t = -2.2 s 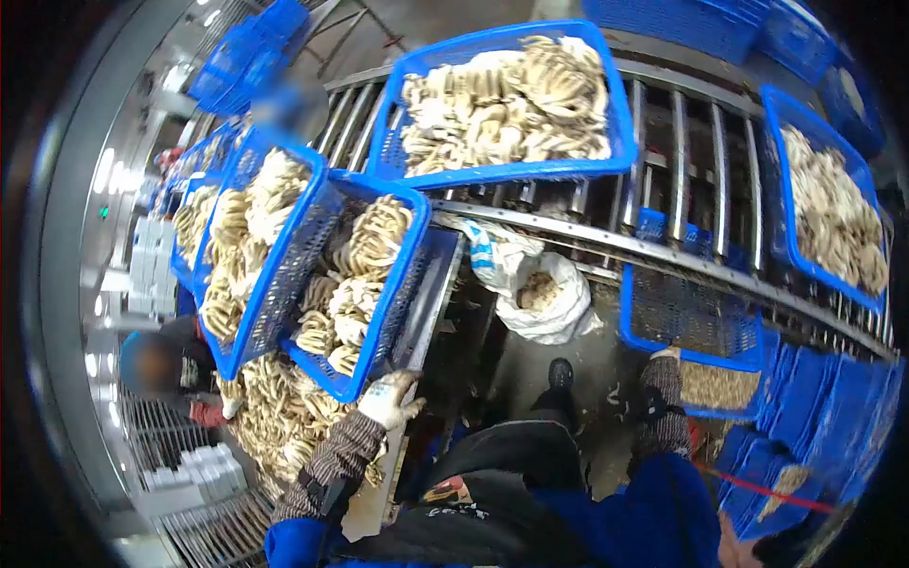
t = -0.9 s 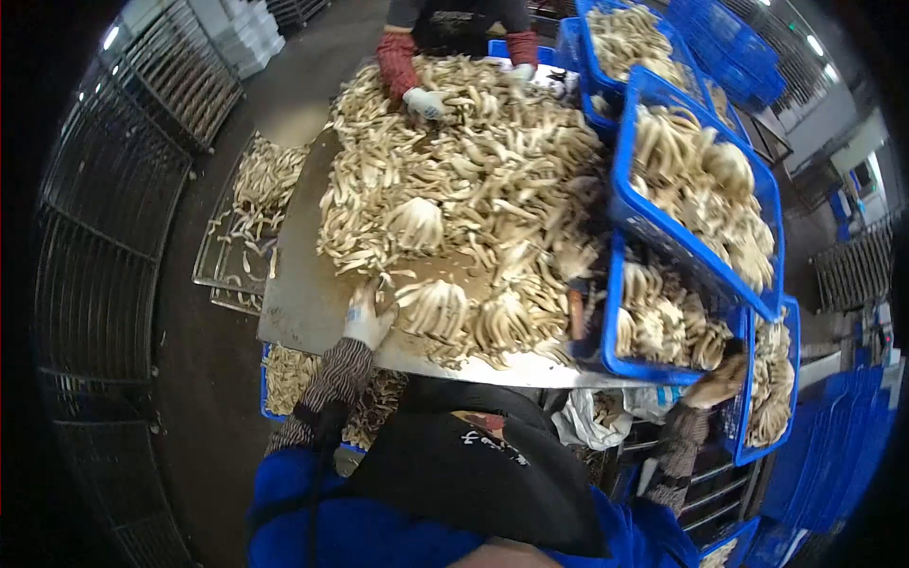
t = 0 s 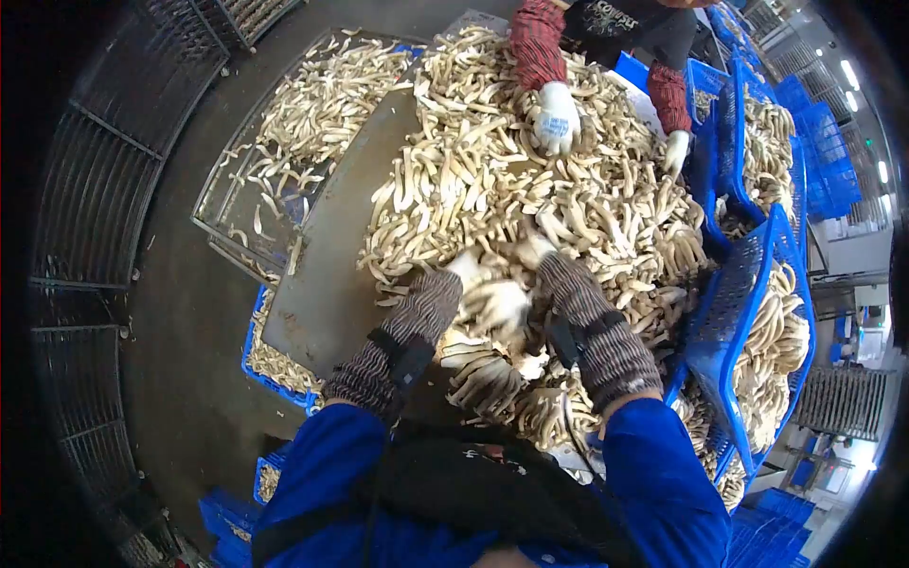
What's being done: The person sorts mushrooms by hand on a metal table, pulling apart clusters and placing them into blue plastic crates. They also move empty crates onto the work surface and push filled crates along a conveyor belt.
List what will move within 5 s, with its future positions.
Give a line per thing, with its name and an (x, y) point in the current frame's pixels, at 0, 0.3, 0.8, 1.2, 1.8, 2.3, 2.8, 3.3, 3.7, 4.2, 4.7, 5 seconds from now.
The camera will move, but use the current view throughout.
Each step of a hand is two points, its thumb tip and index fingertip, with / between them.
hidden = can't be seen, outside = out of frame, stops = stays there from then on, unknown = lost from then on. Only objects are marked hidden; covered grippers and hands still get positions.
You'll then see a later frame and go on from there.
fan-shaped mushroom cluster: (497, 305) (491, 329) stops
left hand: (497, 265)/(494, 252) (508, 303)/(509, 290) (468, 280)/(468, 258) (442, 258)/(443, 244) (414, 247)/(417, 238) (435, 265)/(437, 244) (482, 256)/(462, 242) (474, 310)/(485, 259) (373, 325)/(365, 309) (309, 390)/(290, 381) (513, 265)/(508, 234) (494, 218)/(495, 205)
right hand: (497, 248)/(515, 230) (512, 288)/(515, 272) (507, 267)/(504, 262) (514, 228)/(522, 233) (558, 191)/(573, 188) (502, 237)/(520, 228) (524, 199)/(531, 185) (542, 267)/(547, 237) (578, 221)/(594, 210) (533, 249)/(517, 230) (541, 258)/(537, 249) (575, 229)/(572, 221)

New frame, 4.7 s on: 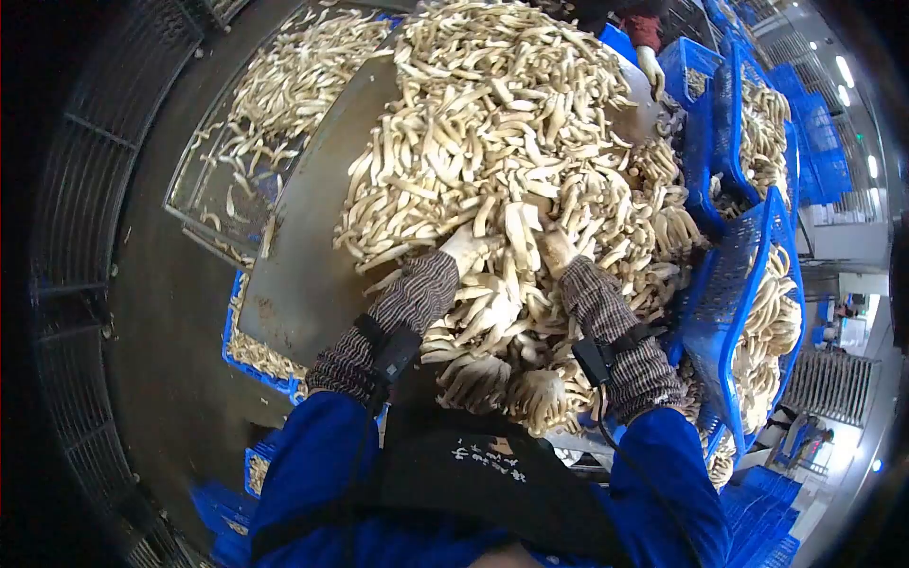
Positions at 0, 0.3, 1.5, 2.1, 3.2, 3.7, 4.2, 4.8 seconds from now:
left hand: (503, 240)/(496, 207) (481, 189)/(482, 176) (511, 218)/(518, 176) (507, 251)/(513, 229) (552, 242)/(554, 232) (470, 184)/(470, 188) (494, 216)/(498, 209) (466, 244)/(471, 208)
right hand: (530, 233)/(526, 222) (568, 202)/(564, 193) (517, 207)/(517, 193) (553, 188)/(557, 162) (563, 225)/(551, 214) (584, 185)/(591, 182) (512, 225)/(514, 201) (562, 206)/(567, 190)

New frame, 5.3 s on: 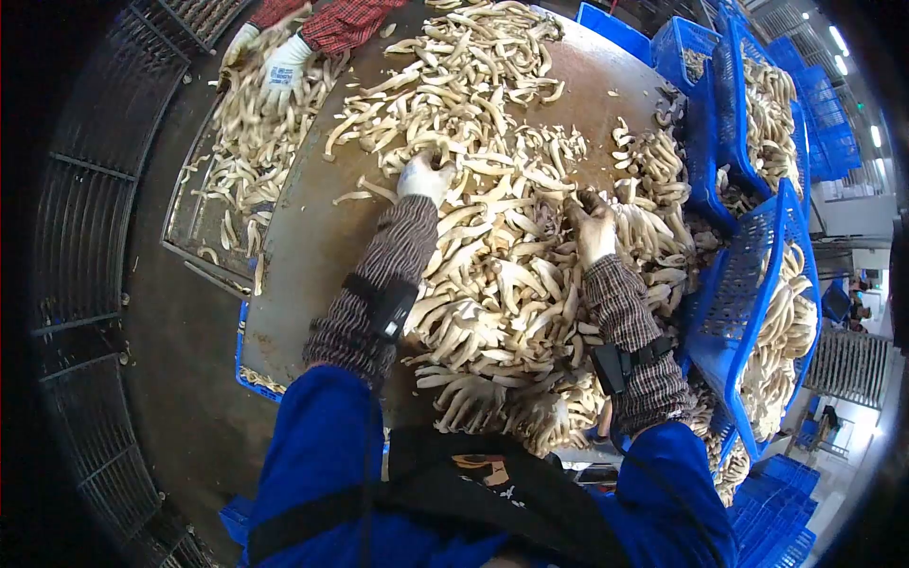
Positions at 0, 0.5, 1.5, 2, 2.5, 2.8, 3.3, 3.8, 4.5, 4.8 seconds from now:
handful of loose mushrooms: hidden hidden hidden hidden hidden hidden (417, 318) (432, 297) (434, 282) (436, 274)
left hand: (455, 170)/(437, 162) (367, 310)/(370, 290) (469, 259)/(468, 231) (410, 236)/(406, 216) (423, 284)/(398, 250) (430, 256)/(444, 250) (294, 386)/(280, 371) (442, 335)/(424, 290) (455, 313)/(440, 277) (447, 299)/(439, 270)
right hand: (570, 204)/(584, 195) (510, 277)/(529, 241) (489, 259)/(492, 234) (551, 208)/(572, 185) (493, 202)/(492, 181) (444, 273)/(452, 238) (438, 336)/(423, 299) (446, 325)/(450, 291) (466, 295)/(492, 281) (484, 282)/(486, 272)

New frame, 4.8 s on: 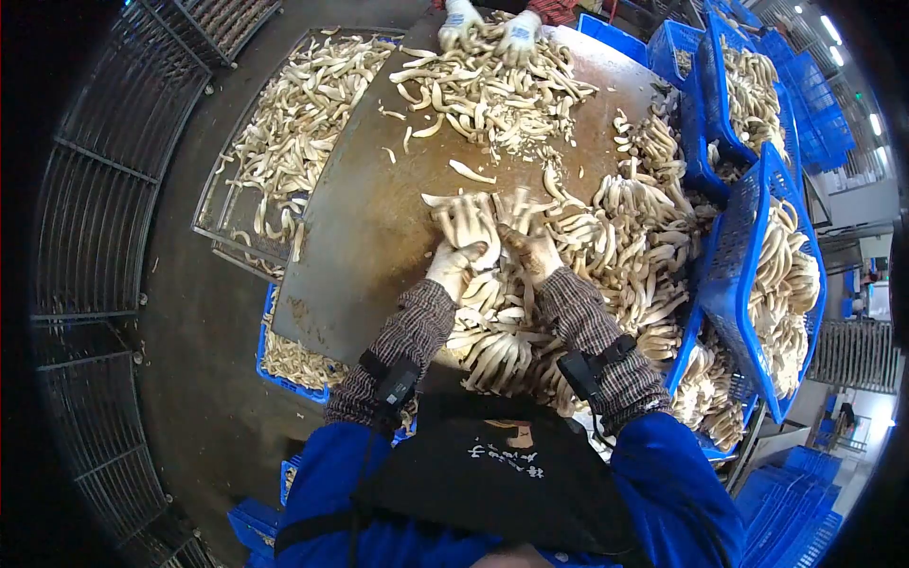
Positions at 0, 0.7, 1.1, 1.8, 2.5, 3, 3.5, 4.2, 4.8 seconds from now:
handful of loose mushrooms: (469, 224) (481, 179) (462, 182) (457, 205) hidden hidden hidden hidden hidden
left hand: (478, 244)/(471, 222) (487, 194)/(486, 184) (474, 203)/(459, 184) (467, 217)/(467, 213) (478, 239)/(465, 231) (476, 230)/(480, 225) (407, 278)/(402, 272) (447, 270)/(447, 256) (351, 340)/(346, 327)
right hand: (510, 228)/(511, 225) (532, 184)/(528, 182) (511, 192)/(509, 192) (501, 210)/(498, 213) (499, 224)/(516, 206) (502, 234)/(504, 222) (450, 222)/(465, 198) (472, 283)/(474, 259) (428, 313)/(422, 302)

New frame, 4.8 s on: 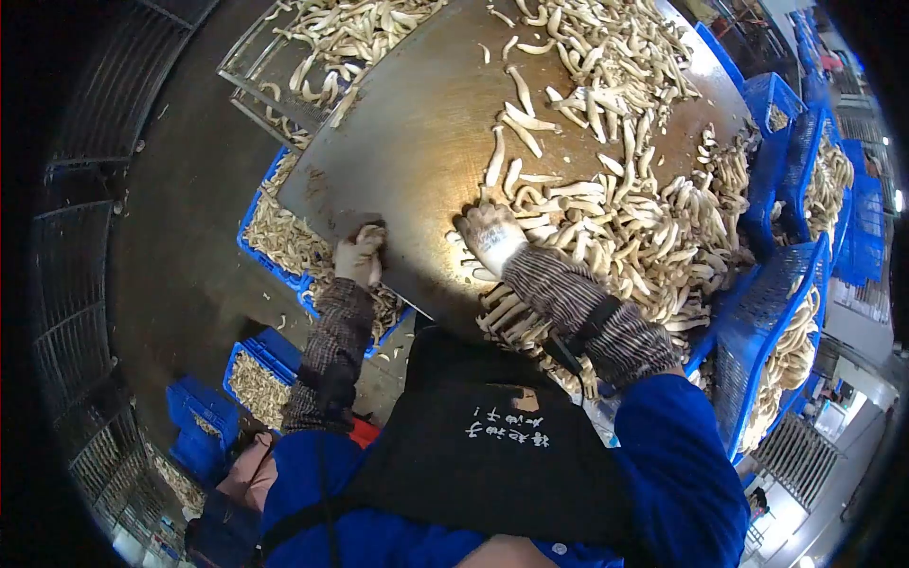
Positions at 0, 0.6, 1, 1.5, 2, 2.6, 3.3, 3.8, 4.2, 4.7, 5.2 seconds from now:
left hand: (371, 235)/(369, 218) (278, 240)/(251, 227) (517, 215)/(517, 213) (602, 166)/(599, 153) (554, 146)/(551, 123) (546, 159)/(543, 146) (303, 218)/(273, 197) (568, 183)/(560, 174) (601, 169)/(604, 168) (561, 155)/(563, 152) (596, 167)/(575, 132)
right hand: (473, 233)/(470, 219) (653, 215)/(663, 209) (626, 206)/(642, 195) (634, 187)/(640, 175) (655, 173)/(650, 163) (616, 176)/(607, 177) (647, 233)/(648, 194) (601, 187)/(605, 181) (611, 199)/(605, 191) (661, 179)/(674, 180) (650, 207)/(658, 172)

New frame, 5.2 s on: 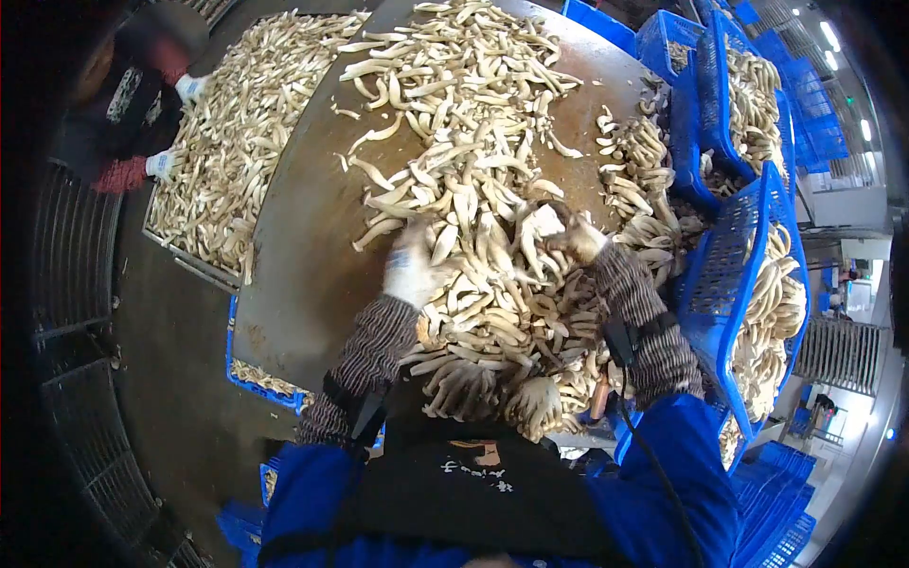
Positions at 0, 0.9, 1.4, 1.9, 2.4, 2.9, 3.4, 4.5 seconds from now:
small white mushroom clump: (541, 227) (467, 271) (435, 253) (455, 260) (442, 247) (434, 245) (432, 240) hidden
left hand: (458, 248)/(432, 217) (461, 275)/(465, 254) (447, 257)/(447, 233) (455, 259)/(443, 243) (444, 252)/(437, 231) (430, 259)/(432, 223) (446, 253)/(427, 217) (398, 226)/(402, 213)
right hand: (548, 244)/(547, 201) (474, 294)/(483, 254) (491, 242)/(494, 239) (459, 278)/(464, 246) (448, 269)/(456, 245) (459, 262)/(463, 243) (450, 256)/(446, 245) (519, 207)/(540, 200)

